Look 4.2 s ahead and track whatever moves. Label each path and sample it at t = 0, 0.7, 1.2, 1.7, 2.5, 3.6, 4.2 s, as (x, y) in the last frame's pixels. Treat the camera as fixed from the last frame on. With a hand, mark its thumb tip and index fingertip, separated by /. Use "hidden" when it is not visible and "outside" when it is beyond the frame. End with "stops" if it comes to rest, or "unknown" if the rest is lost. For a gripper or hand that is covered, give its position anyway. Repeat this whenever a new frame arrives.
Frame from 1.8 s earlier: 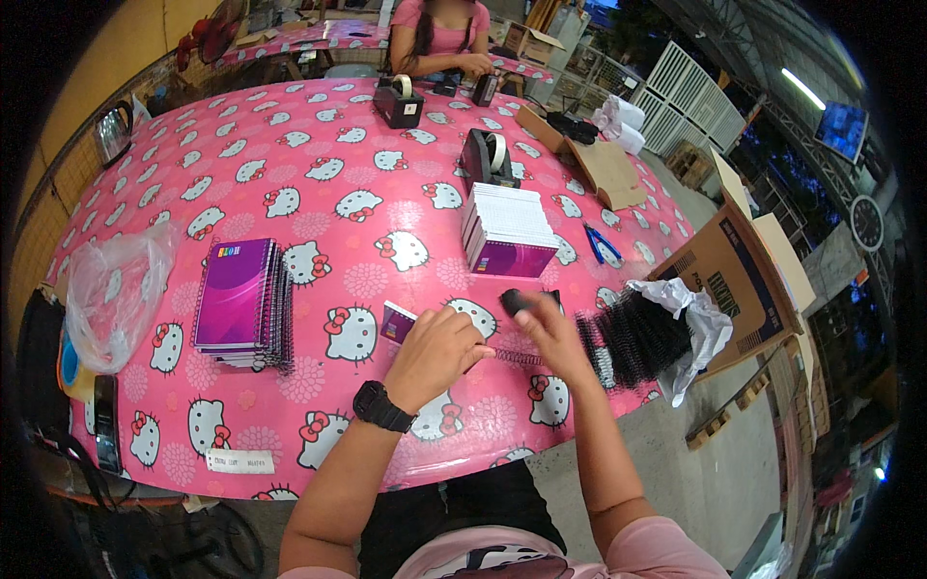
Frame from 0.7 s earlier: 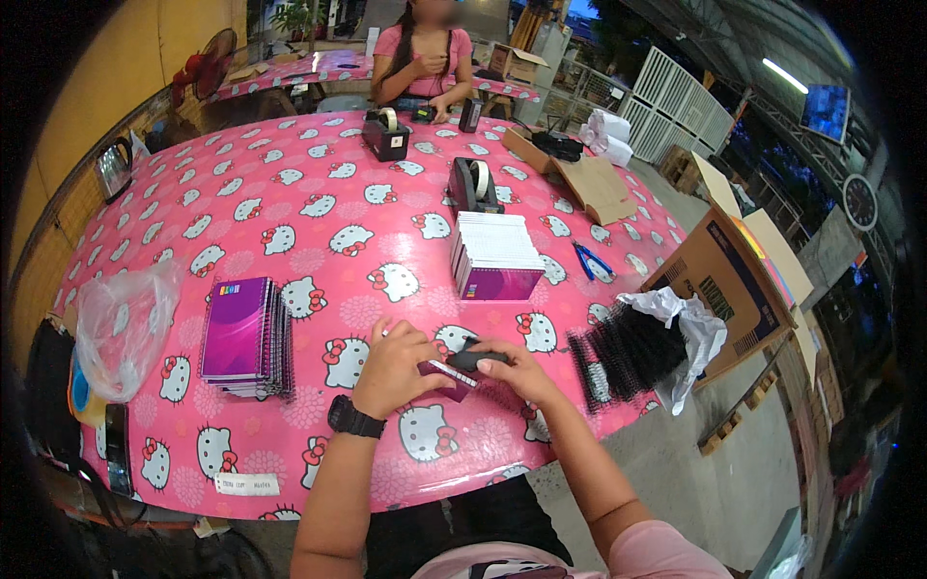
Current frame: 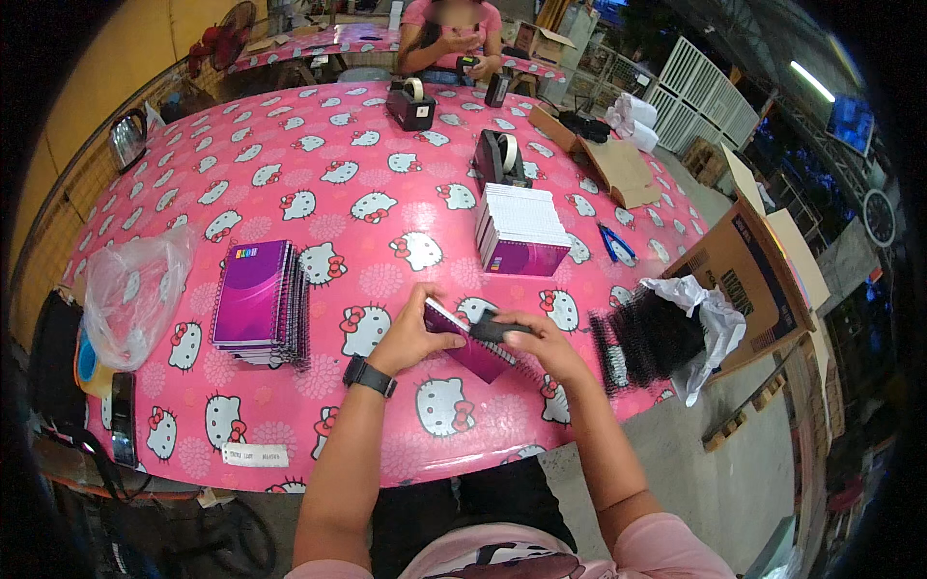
purple notebook: (469, 343) (476, 345) (492, 348) (476, 358) (488, 363) (484, 362) (352, 279)
black rubber pad: (495, 329) (488, 323) (531, 323) (495, 315) stops
black spiral coil: (507, 356) (499, 350) (496, 337) (481, 327) (491, 323) hidden (339, 265)
left hand: (463, 343)/(444, 295) (467, 344)/(450, 321) (477, 347)/(465, 324) (484, 346)/(468, 330) (491, 342)/(479, 322) (481, 326)/(475, 316) (387, 270)/(396, 262)
right hand: (509, 331)/(497, 319) (500, 329)/(491, 314) (517, 325)/(528, 294) (487, 343)/(486, 320) (497, 330)/(495, 312) (488, 317)/(488, 312) (369, 260)/(350, 244)

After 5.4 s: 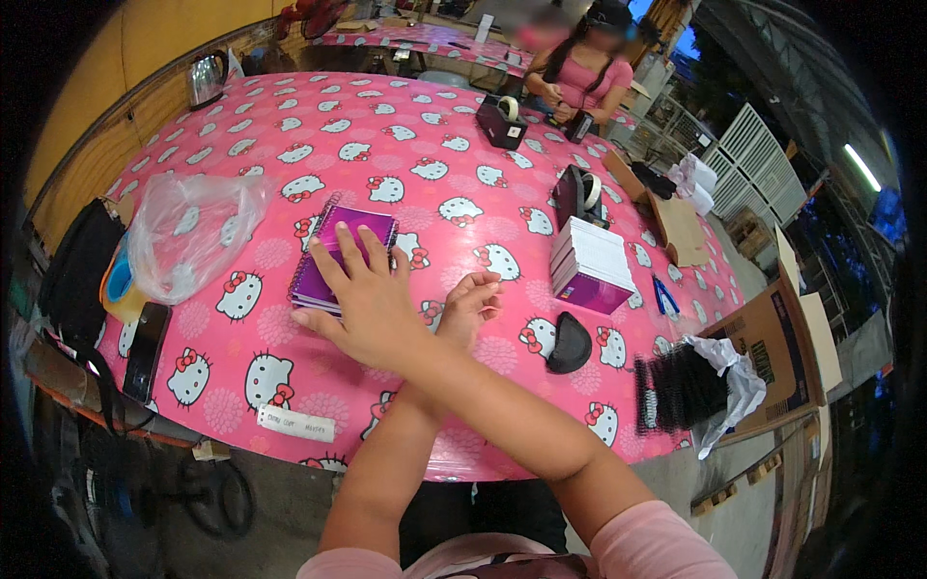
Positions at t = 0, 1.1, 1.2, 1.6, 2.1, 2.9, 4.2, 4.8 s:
purple notebook: (594, 294) (597, 283) (568, 281) (519, 305) (533, 322) (553, 345) (557, 354) (557, 353)
black rubber pad: (568, 343) (568, 343) (568, 343) (585, 332) (600, 339) stops
black spiral coil: hidden hidden hidden hidden hidden (637, 376) (584, 376) (581, 371)
left hand: (489, 283)/(492, 277) (488, 284)/(482, 268) (492, 282)/(481, 258) (483, 292)/(482, 280) (499, 312)/(495, 295) (531, 342)/(538, 336) (541, 358)/(543, 348) (541, 359)/(542, 347)
right hand: (311, 308)/(332, 247) (598, 280)/(609, 274) (571, 293)/(581, 286) (544, 339)/(562, 309) (566, 307)/(550, 314) (632, 380)/(647, 373) (573, 377)/(580, 366) (572, 378)/(576, 362)

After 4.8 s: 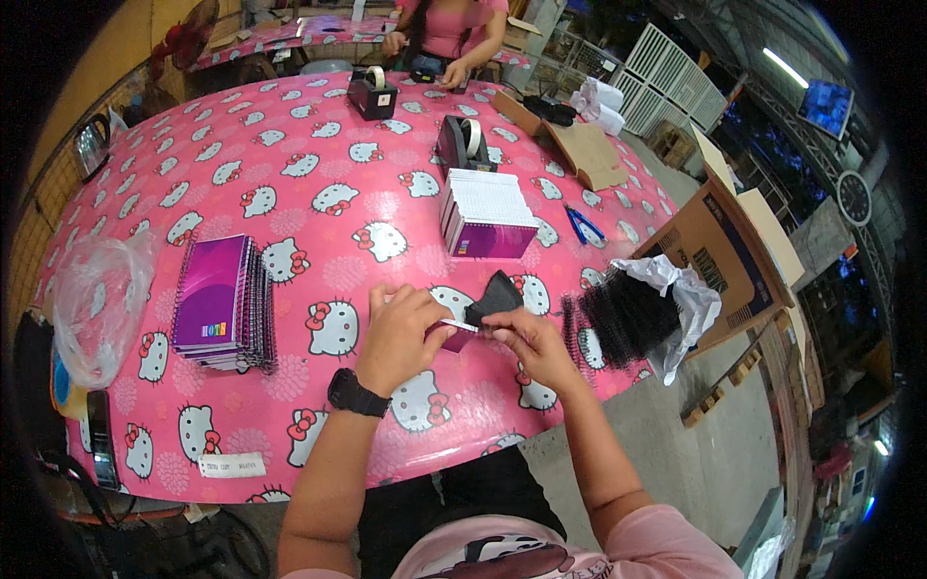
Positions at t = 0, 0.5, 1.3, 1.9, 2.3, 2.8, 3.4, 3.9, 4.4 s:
purple notebook: (442, 331) (408, 323) (440, 334) (442, 343) (449, 341) (447, 345) (444, 336) (458, 345) (462, 349)
black rubber pad: (494, 300) (494, 300) (486, 302) (497, 327) (498, 311) (504, 318) (487, 323) (488, 324) (464, 318)
black spiral coil: (500, 334) (483, 343) (496, 352) (490, 356) (503, 355) (502, 363) (475, 342) (462, 337) (465, 339)
left hand: (448, 333)/(446, 321) (471, 352)/(473, 337) (468, 354)/(456, 329) (463, 356)/(445, 336) (463, 350)/(455, 331) (454, 351)/(445, 327) (443, 333)/(420, 267) (449, 340)/(437, 317) (451, 342)/(438, 318)
right hand: (491, 344)/(491, 326) (490, 332)/(483, 313) (482, 323)/(487, 296) (503, 350)/(491, 331) (509, 330)/(500, 298) (506, 331)/(489, 313) (505, 324)/(480, 317) (518, 319)/(490, 313) (482, 322)/(473, 313)

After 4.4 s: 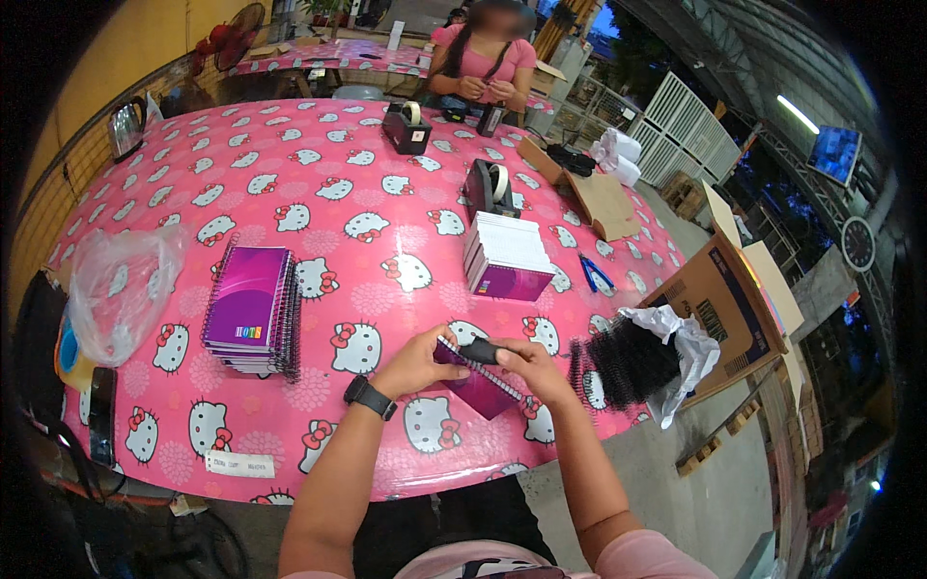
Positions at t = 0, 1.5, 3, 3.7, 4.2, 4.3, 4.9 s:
purple notebook: (479, 379) (460, 370) (249, 294) stops
purple notebook: (513, 282) (513, 282) (506, 282) (425, 302) (444, 333) (437, 332) (453, 339)
black rubber pad: (484, 352) hidden (497, 363) (501, 352) (541, 339) stops
black spiral coil: (484, 371) (471, 339) (282, 297) stops
left hand: (468, 373)/(458, 350) (454, 325)/(450, 319) (418, 310)/(417, 302) (398, 301)/(395, 292) (429, 330)/(424, 318) (428, 331)/(419, 314) (442, 342)/(454, 331)
right hand: (499, 357)/(490, 349) (480, 356)/(483, 335) (514, 280)/(519, 263) (487, 361)/(502, 322) (474, 308)/(475, 303) (470, 311)/(471, 308) (539, 330)/(542, 325)

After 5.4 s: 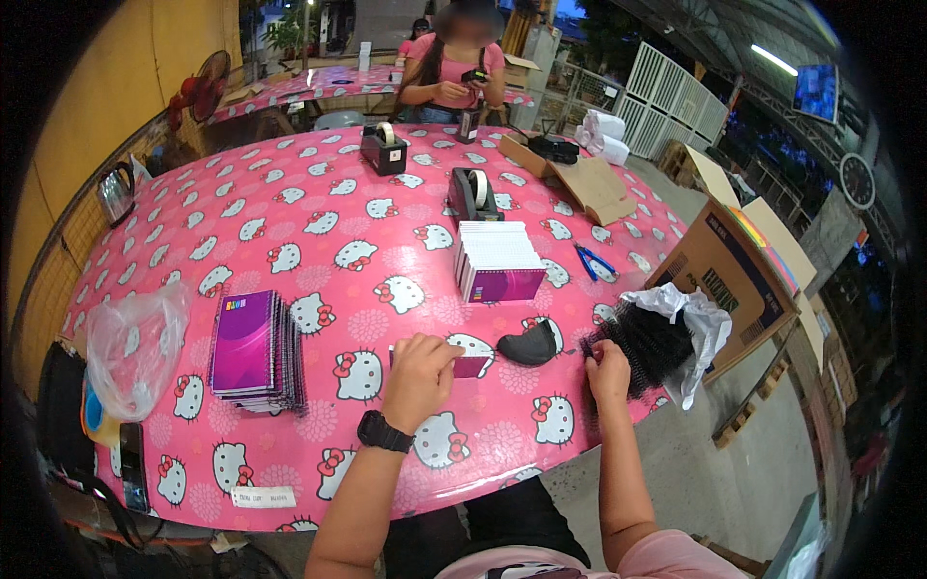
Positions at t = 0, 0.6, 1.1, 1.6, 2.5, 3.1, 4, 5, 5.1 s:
purple notebook: (453, 363) (456, 369) (455, 373) (463, 356) (426, 371) (441, 384) (459, 389) (470, 380) (470, 377)
black rubber pad: (527, 345) (527, 345) (527, 345) (527, 345) (523, 348) (525, 348) (515, 377) (495, 359) (484, 356)
black spiral coil: (588, 355) (597, 359) (519, 374) (521, 372) (519, 393) (507, 410) (505, 402) (476, 372) (474, 371)
left hand: (451, 362)/(456, 355) (467, 369)/(467, 361) (468, 374)/(470, 368) (468, 372)/(477, 361) (492, 399)/(485, 382) (488, 404)/(478, 385) (473, 406)/(469, 369) (456, 375)/(447, 358) (456, 374)/(447, 356)
right hand: (588, 361)/(598, 351) (603, 352)/(606, 340) (515, 379)/(510, 360) (517, 381)/(513, 369) (520, 361)/(528, 327) (513, 368)/(521, 335) (542, 387)/(505, 373) (502, 362)/(483, 354) (486, 362)/(476, 352)

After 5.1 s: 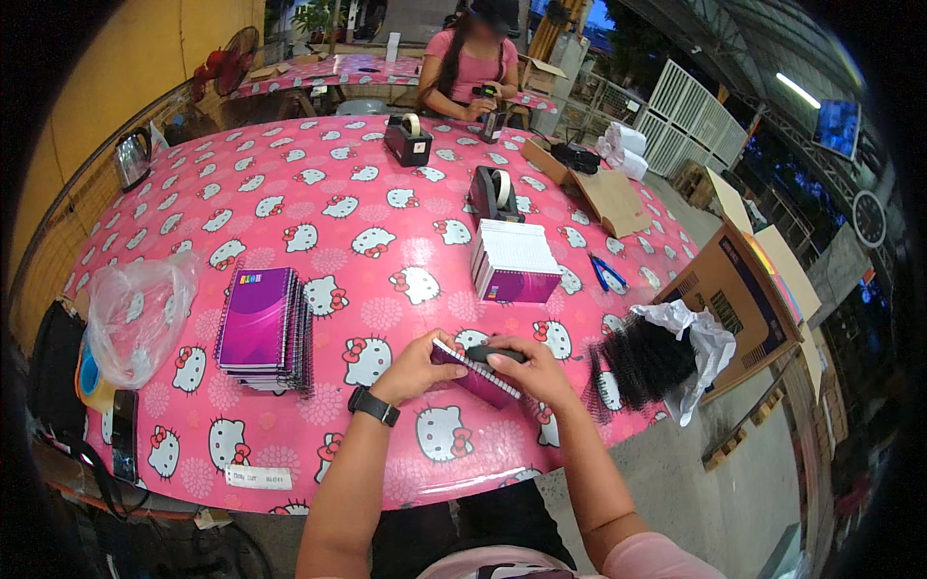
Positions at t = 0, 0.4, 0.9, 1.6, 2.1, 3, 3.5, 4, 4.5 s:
purple notebook: (478, 375) (480, 378) (491, 396) (496, 406) (497, 403) (488, 404) (388, 327) (261, 326) (246, 309)
black rubber pad: (495, 355) (490, 356) (531, 341) stops
black spiral coil: (484, 369) (484, 371) (490, 363) (497, 370) (498, 363) (490, 354) (414, 295) (234, 330) (214, 311)
left hand: (465, 370)/(458, 352) (468, 370)/(460, 352) (477, 366)/(474, 350) (481, 367)/(486, 362) (485, 363)/(488, 355) (488, 360)/(484, 347) (365, 297)/(388, 288) (433, 313)/(432, 302) (405, 310)/(408, 300)
right hand: (497, 361)/(486, 350) (498, 357)/(484, 342) (483, 374)/(485, 348) (485, 382)/(495, 356) (493, 375)/(502, 359) (495, 350)/(497, 353) (414, 319)/(408, 299) (239, 328)/(225, 289) (231, 374)/(215, 316)

